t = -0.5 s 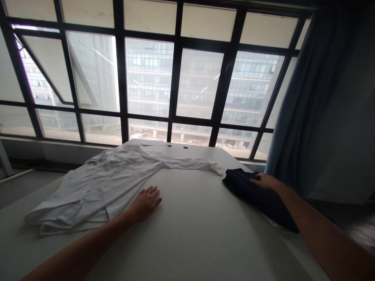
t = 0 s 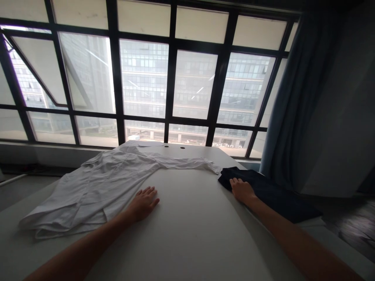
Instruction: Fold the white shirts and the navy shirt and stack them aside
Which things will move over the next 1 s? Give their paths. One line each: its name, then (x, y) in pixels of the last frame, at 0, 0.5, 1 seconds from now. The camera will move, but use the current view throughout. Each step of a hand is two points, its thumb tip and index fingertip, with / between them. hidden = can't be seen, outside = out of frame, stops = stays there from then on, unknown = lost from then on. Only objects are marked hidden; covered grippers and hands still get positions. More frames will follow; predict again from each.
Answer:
folded navy shirt: (267, 194) (267, 183) hidden
right hand: (234, 187)/(230, 183) (263, 168)/(262, 170) unknown

